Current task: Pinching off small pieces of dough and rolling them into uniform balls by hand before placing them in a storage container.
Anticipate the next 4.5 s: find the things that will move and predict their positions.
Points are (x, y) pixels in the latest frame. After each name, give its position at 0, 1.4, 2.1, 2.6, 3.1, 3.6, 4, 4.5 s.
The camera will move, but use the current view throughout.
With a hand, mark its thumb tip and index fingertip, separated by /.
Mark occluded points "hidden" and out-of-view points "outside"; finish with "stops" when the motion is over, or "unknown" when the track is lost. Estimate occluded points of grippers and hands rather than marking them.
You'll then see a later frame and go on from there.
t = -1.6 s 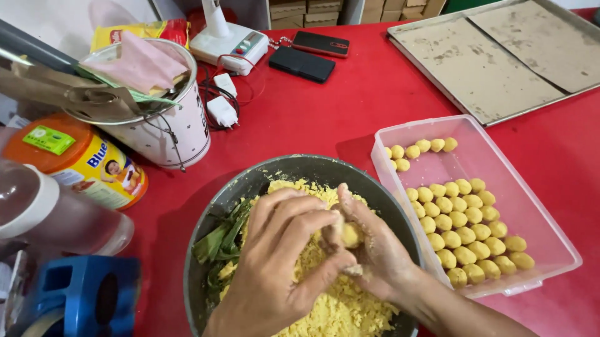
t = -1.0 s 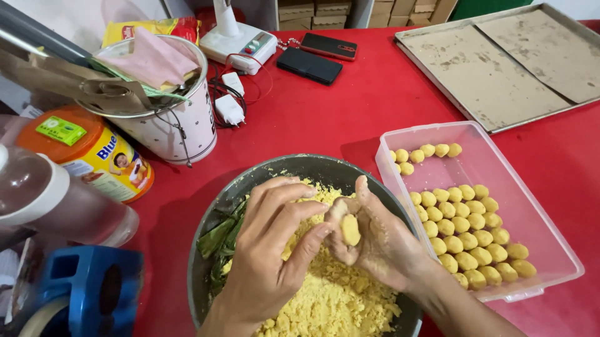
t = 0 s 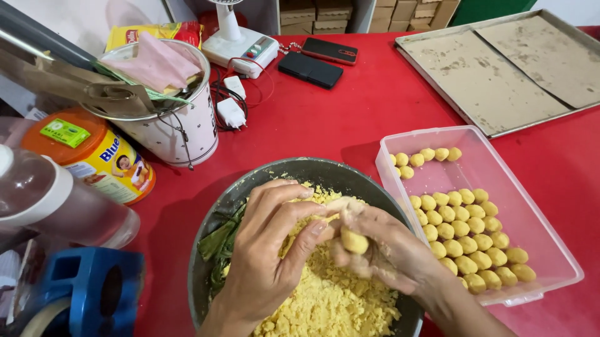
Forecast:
yellow dough ball: (353, 241) (367, 227) (369, 241) (355, 243) (358, 235) (377, 245) (369, 254) (362, 234)
right hand: (346, 219)/(330, 232) (361, 192)/(352, 236) (371, 187)/(330, 210) (351, 213)/(331, 232) (357, 202)/(339, 238) (364, 191)/(357, 236) (346, 229)/(332, 249) (371, 188)/(332, 201)

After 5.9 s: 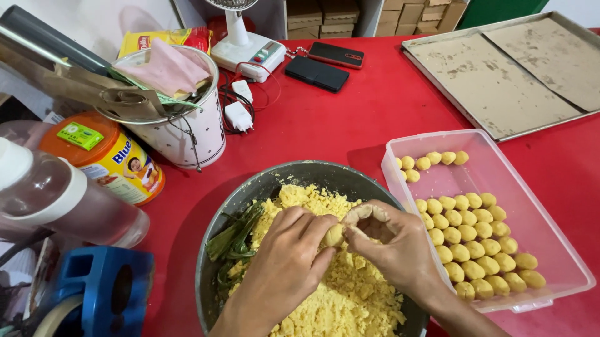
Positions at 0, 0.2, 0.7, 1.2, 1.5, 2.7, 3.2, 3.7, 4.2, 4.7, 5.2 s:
yellow dough ball: (333, 235) (334, 229) (349, 243) (350, 246) (356, 248) (383, 233) (382, 244) (373, 225) (388, 213) (403, 202) (418, 191)
left hand: (334, 250)/(337, 229) (338, 249)/(336, 219) (353, 254)/(353, 225) (350, 260)/(347, 238) (363, 270)/(359, 229) (318, 231)/(333, 207) (308, 223)/(327, 207) (303, 220)/(325, 206) (301, 219)/(323, 204) (302, 218)/(324, 203) (295, 207)/(314, 192)
right hand: (342, 231)/(343, 229) (364, 216)/(349, 206) (374, 196)/(330, 209) (352, 209)/(312, 211) (352, 213)/(314, 208) (382, 188)/(375, 246) (377, 196)/(373, 250) (377, 187)/(350, 203) (363, 200)/(345, 220) (383, 188)/(384, 253) (413, 189)/(408, 187)

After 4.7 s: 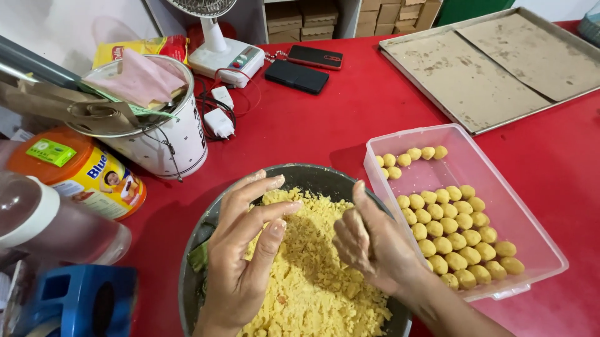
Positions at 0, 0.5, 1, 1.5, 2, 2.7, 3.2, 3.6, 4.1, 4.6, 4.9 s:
yellow dough ball: (381, 200) (394, 188) (414, 170) (414, 168) (410, 166) (412, 162) (339, 199) (312, 217) stops
left hand: (275, 223)/(299, 206) (269, 212)/(290, 196) (260, 211)/(276, 196) (251, 214)/(268, 207) (258, 209)/(272, 201) (273, 195)/(287, 189) (321, 227)/(320, 193) (317, 229)/(315, 205) (317, 231)/(314, 206) (316, 233)/(316, 211) (314, 228)/(312, 202)
right hand: (360, 188)/(363, 252) (390, 187)/(385, 185) (420, 174)/(424, 162) (414, 173)/(419, 159) (420, 172)/(421, 160) (411, 171)/(410, 160) (354, 211)/(348, 190) (329, 237)/(326, 208) (326, 215)/(319, 206) (326, 216)/(327, 221) (332, 212)/(324, 204)

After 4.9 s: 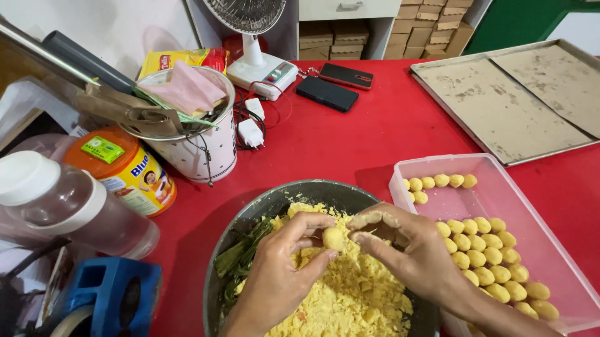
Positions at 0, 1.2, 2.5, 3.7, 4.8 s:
yellow dough ball: (334, 239) (327, 234) (382, 247) (366, 242) hidden
left hand: (336, 253)/(337, 226) (335, 245)/(328, 227) (337, 276)/(344, 248) (306, 260)/(325, 241) (299, 259)/(320, 242)
right hand: (356, 238)/(348, 229) (345, 245)/(344, 234) (382, 192)/(369, 234) (386, 197)/(339, 213) (348, 231)/(329, 231)

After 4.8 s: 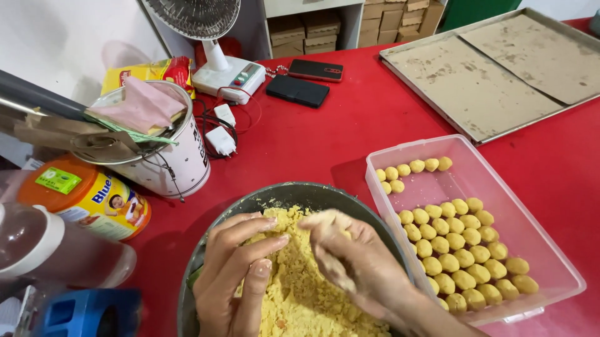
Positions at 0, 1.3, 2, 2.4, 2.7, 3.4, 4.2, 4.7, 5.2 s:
yellow dough ball: hidden (332, 257) (345, 266) (332, 250) (350, 256) (416, 184) (407, 180) stops
left hand: (257, 263)/(284, 242) (255, 258)/(282, 236) (256, 258)/(283, 237) (254, 259)/(281, 233) (255, 258)/(283, 233) (257, 248)/(275, 227) (259, 247)/(277, 230) (264, 243)/(282, 231) (263, 243)/(281, 229)
right hand: (318, 226)/(300, 228) (315, 217)/(306, 251) (336, 204)/(329, 256) (316, 222)/(293, 214) (343, 195)/(306, 227) (417, 191)/(420, 170) (413, 189)/(412, 168) (408, 184)/(419, 181) (417, 179)/(418, 175)

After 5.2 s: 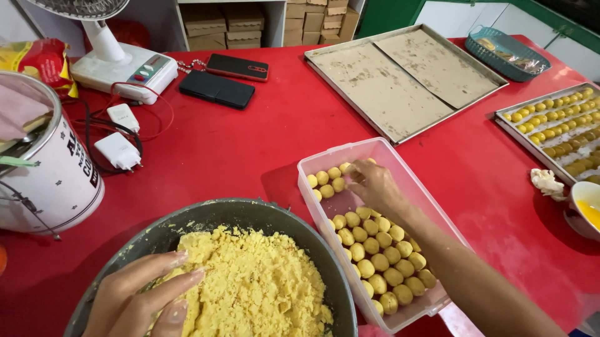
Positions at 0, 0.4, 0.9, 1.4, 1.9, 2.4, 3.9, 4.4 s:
yellow dough ball: (338, 184) (338, 184) (338, 184) (345, 182) (236, 294) (216, 295) hidden hidden
left hand: (174, 298)/(200, 271) (170, 298)/(195, 271) (157, 292)/(179, 268) (179, 287)/(197, 265) (227, 300)/(239, 269) (216, 317)/(215, 287) unknown
right hand: (347, 183)/(348, 179) (344, 190)/(345, 175) (367, 168)/(361, 162) (348, 186)/(348, 180) (258, 311)/(260, 278) (258, 291)/(254, 279) (265, 261)/(294, 328) unknown

